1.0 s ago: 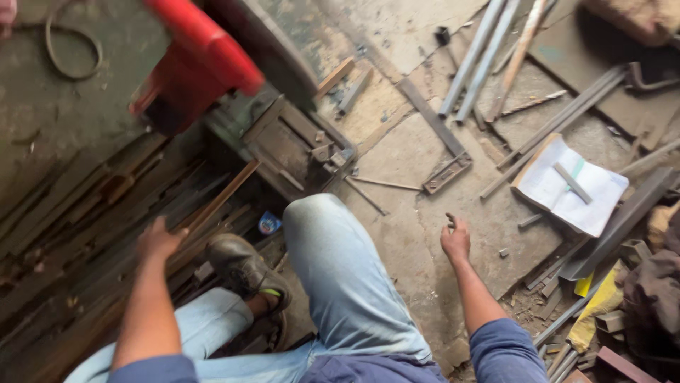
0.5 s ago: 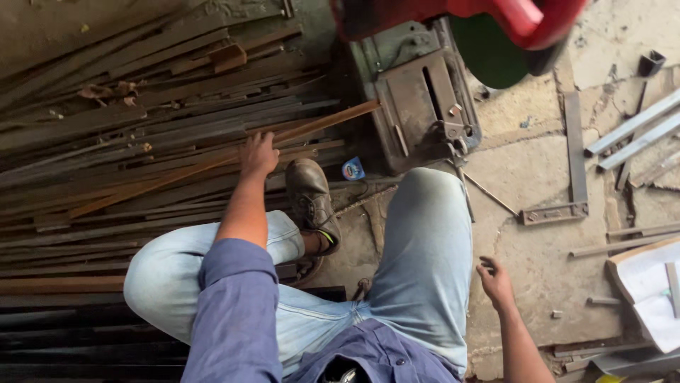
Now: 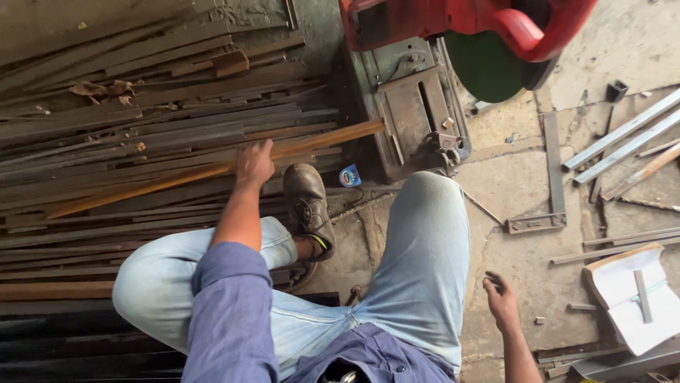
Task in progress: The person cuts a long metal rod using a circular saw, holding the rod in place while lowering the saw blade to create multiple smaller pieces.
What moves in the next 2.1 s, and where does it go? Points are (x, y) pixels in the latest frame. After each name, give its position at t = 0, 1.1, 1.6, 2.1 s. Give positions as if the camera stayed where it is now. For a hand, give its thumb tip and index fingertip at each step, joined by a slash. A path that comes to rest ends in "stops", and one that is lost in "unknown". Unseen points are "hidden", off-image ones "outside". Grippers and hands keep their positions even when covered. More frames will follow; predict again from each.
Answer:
long rusty metal rod: (221, 168) (267, 149) (292, 143) (309, 123)
red circular chop saw: (452, 32) hidden outside outside
left hand: (266, 161)/(268, 142) (332, 130)/(324, 125) (341, 126)/(324, 118) (328, 116)/(310, 112)

